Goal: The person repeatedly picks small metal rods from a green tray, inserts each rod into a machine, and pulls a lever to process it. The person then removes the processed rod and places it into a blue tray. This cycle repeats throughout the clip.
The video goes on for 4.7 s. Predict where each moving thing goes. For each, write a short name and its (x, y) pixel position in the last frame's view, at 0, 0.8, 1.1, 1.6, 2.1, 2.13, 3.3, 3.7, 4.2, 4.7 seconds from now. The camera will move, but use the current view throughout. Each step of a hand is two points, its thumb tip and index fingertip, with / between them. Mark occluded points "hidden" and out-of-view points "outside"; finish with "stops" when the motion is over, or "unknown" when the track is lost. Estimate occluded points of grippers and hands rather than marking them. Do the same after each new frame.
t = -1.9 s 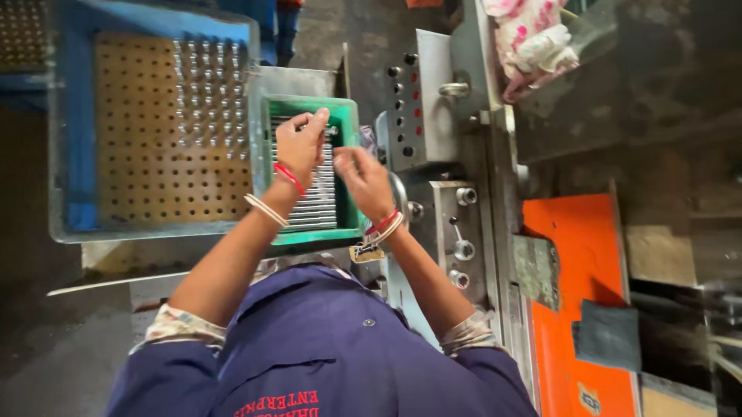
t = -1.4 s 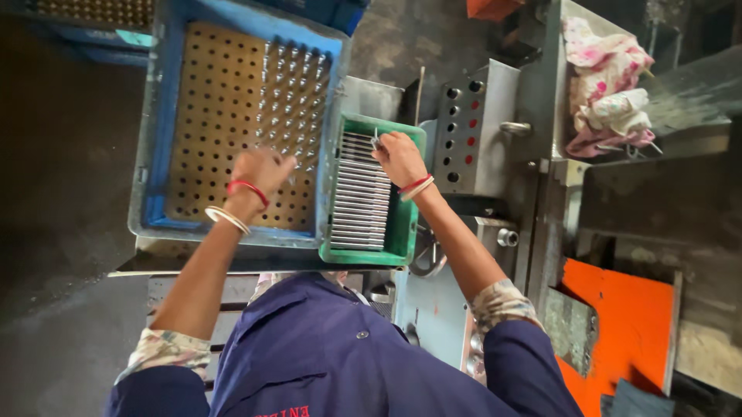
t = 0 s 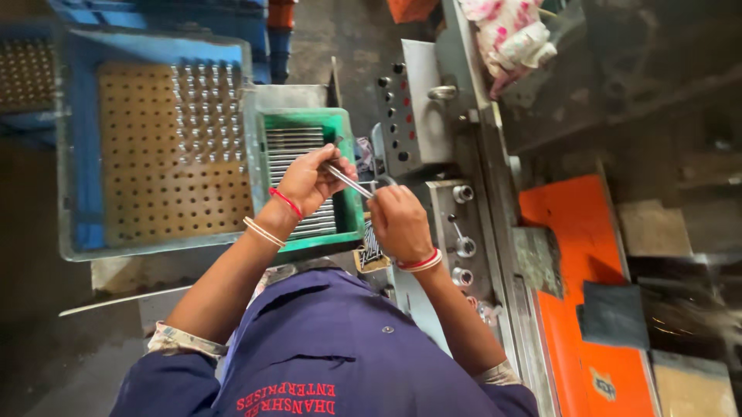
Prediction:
slim steel rod: (350, 182) (354, 225) (345, 225) (385, 199) (302, 224) (305, 228) (677, 302) (618, 310) (606, 316) (601, 317)
small metal driving clamp: (328, 166) (383, 193) (377, 194) (398, 184) (308, 200) (311, 202) hidden hidden hidden hidden
small hex key: (369, 183) (414, 221) (400, 220) (422, 213) hidden hidden hidden hidden hidden hidden
left hand: (327, 148)/(336, 157) (403, 192)/(395, 208) (401, 192)/(392, 210) (419, 179)/(409, 191) (318, 185)/(320, 188) (322, 187)/(324, 190) outside (681, 309)/(676, 306) (658, 323)/(654, 321) (660, 329)/(654, 327)
right hand: (369, 202)/(377, 203) (416, 230)/(420, 218) (403, 231)/(401, 239) (421, 228)/(415, 249) (416, 359)/(404, 375) (414, 357)/(401, 374) outside outside outside outside

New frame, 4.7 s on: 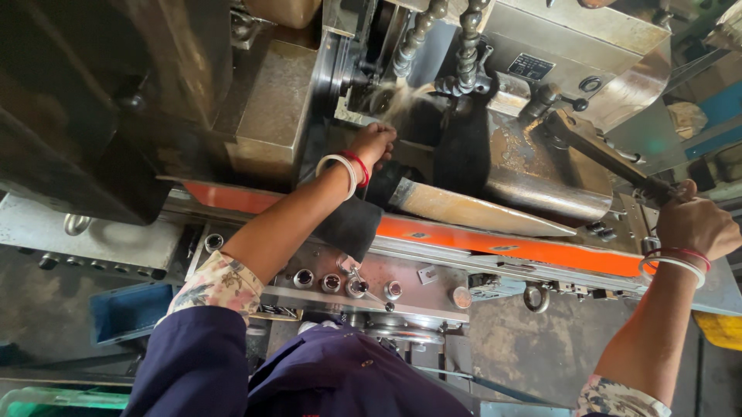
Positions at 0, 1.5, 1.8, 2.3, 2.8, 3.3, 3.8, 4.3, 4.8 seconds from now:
long dark machine lever: (607, 158) (609, 171) (608, 171) (611, 170) (614, 169) (616, 165) (621, 166) (608, 173) (612, 162)
slim steel rod: (371, 171) (413, 144) (411, 140) (410, 142) (406, 139) (410, 135) (395, 115) (408, 96) (407, 98)
slim steel rod: (400, 93) (412, 103) (413, 103) (415, 102) (413, 100) (392, 114) (387, 110) (395, 105) (399, 117)
small metal driving clamp: hidden (376, 96) (376, 96) (380, 94) (379, 91) (360, 107) (363, 106) (368, 109) (369, 111)
left hand: (396, 132)/(394, 132) (401, 81)/(405, 90) (399, 80)/(403, 88) (404, 84)/(405, 94) (385, 80)/(395, 87) (389, 104)/(396, 104) (385, 91)/(385, 89) (385, 83)/(384, 79) (399, 91)/(396, 84)
right hand: (692, 185)/(691, 219) (688, 208)/(685, 234) (691, 202)/(686, 231) (695, 209)/(688, 233) (696, 206)/(691, 229) (699, 201)/(693, 225) (706, 199)/(699, 224) (689, 217)/(689, 250) (674, 234)/(711, 227)

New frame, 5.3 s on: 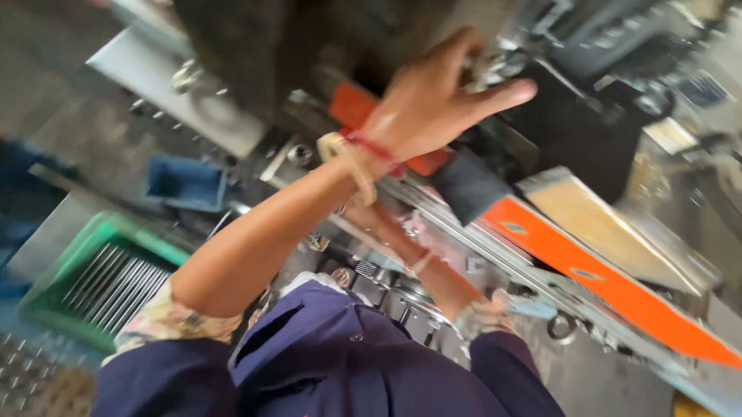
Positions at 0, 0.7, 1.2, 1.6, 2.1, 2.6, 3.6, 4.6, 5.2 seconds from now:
slim steel rod: (478, 79) (142, 220) (111, 295) (50, 311) (92, 362) (72, 344) hidden hidden hidden
slim steel rod: hidden hidden hidden hidden hidden (108, 305) (129, 321) (141, 368) (167, 345)
small metal driving clamp: (487, 70) (144, 203) (107, 243) outside (75, 285) (103, 305) (116, 281) (157, 323) (159, 289)
small hex key: hidden (177, 203) (130, 252) hidden hidden hidden hidden (177, 353) (226, 341)
left hand: (516, 96)/(476, 71) (150, 178)/(161, 200) (117, 227)/(126, 247) outside (95, 352)/(99, 361) (74, 337)/(76, 344) (93, 283)/(115, 278) (173, 312)/(187, 325) (150, 280)/(149, 295)
right hand: (337, 198)/(338, 188) (189, 195)/(195, 218) (129, 255)/(149, 252) (81, 307)/(74, 298) (78, 287)/(75, 285) (99, 318)/(89, 306) (144, 354)/(152, 342) (191, 366)/(194, 354) (236, 349)/(273, 351)

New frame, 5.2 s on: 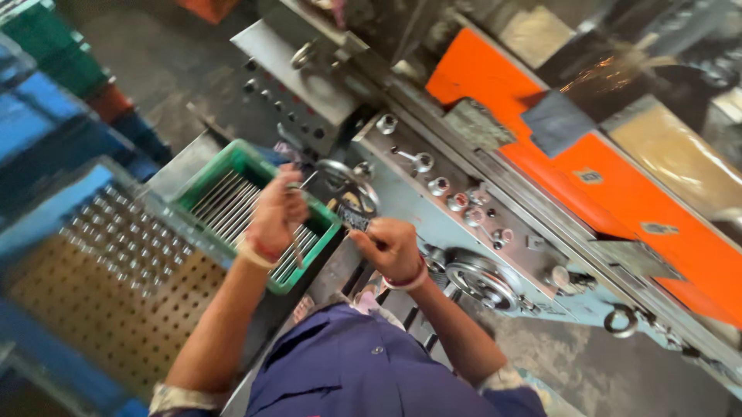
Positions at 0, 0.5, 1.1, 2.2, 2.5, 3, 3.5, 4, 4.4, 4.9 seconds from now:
slim steel rod: hidden hidden hidden (620, 66) (620, 66) (620, 66) (620, 66) (626, 76) (621, 81) (618, 82)
slim steel rod: (294, 232) (321, 182) (600, 68) (561, 121) (563, 120) (574, 118) (586, 116) (598, 114) stops
small metal driving clamp: (294, 186) (330, 151) (673, 6) hidden hidden hidden hidden hidden hidden hidden
left hand: (293, 174)/(290, 187) (324, 134)/(325, 137) (641, 12)/(636, 15) (595, 106)/(589, 109) (595, 107)/(590, 110) (592, 111)/(586, 112) (590, 108)/(587, 108) (633, 58)/(629, 66) (622, 54)/(618, 65) (615, 55)/(620, 69)
right hand: (355, 236)/(382, 246) (546, 309)/(549, 307) outside outside outside outside outside outside outside outside

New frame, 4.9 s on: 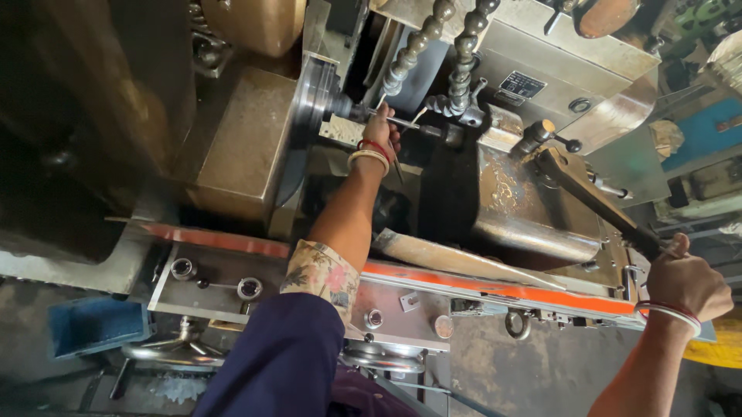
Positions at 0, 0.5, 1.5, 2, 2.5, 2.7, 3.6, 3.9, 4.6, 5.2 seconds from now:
long dark machine lever: (601, 204) (592, 202) (608, 197) (606, 199) (575, 185) hidden hidden hidden hidden hidden
slim steel rod: (400, 122) (394, 124) (390, 128) (387, 123) (403, 171) (346, 163) outside outside outside outside
slim steel rod: (395, 166) (400, 161) (396, 125) (403, 118) (384, 125) (384, 125) hidden hidden hidden hidden
small metal driving clamp: (369, 112) (364, 112) (351, 129) (353, 130) (397, 133) (339, 156) outside outside outside outside
small metal driving clamp: hidden hidden (359, 109) (360, 104) (341, 105) hidden hidden hidden hidden hidden
small hex key: hidden hidden (655, 272) hidden hidden hidden outside outside hidden hidden
left hand: (383, 97)/(395, 108) (376, 100)/(384, 107) (369, 102)/(369, 101) (366, 100)/(365, 95) (425, 150)/(427, 137) (374, 169)/(362, 168) outside outside outside outside
right hand: (683, 248)/(681, 276) (660, 258)/(657, 291) (697, 232)/(686, 260) (675, 240)/(684, 253) (367, 330)/(371, 304) (262, 329)/(261, 306) outside outside outside outside

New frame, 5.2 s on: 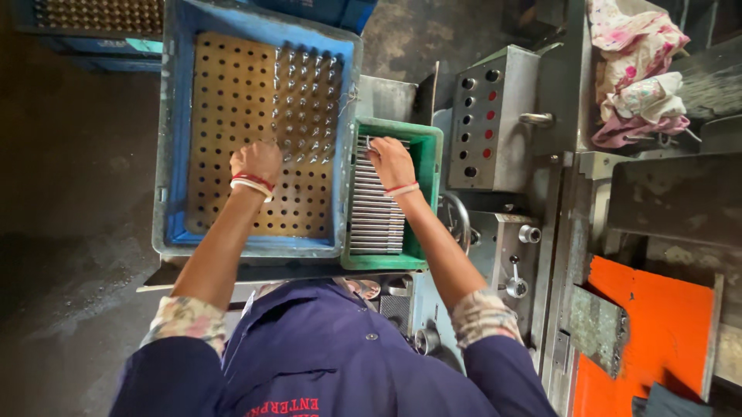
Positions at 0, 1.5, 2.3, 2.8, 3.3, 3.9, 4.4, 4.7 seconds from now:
slim steel rod: (388, 142) (234, 190) (223, 191) (336, 194) (411, 225) (391, 259) (387, 261) (433, 269)
small metal driving clamp: (369, 146) (200, 184) (197, 196) (319, 177) (418, 220) (439, 242) (433, 251) (455, 264)
small hex key: hidden hidden hidden hidden (437, 263) (454, 283) (442, 290) (448, 301)
left hand: (272, 151)/(270, 156) (185, 155)/(196, 164) (181, 174)/(195, 182) (320, 159)/(331, 169) (437, 230)/(429, 216) (456, 248)/(436, 255) (452, 261)/(429, 270) (481, 275)/(455, 281)
right hand: (367, 151)/(371, 146) (266, 194)/(260, 187) (240, 176)/(243, 172) (354, 216)/(364, 216) (430, 269)/(424, 277) (448, 296)/(459, 288) (436, 302)/(443, 300) (449, 311)/(436, 336)

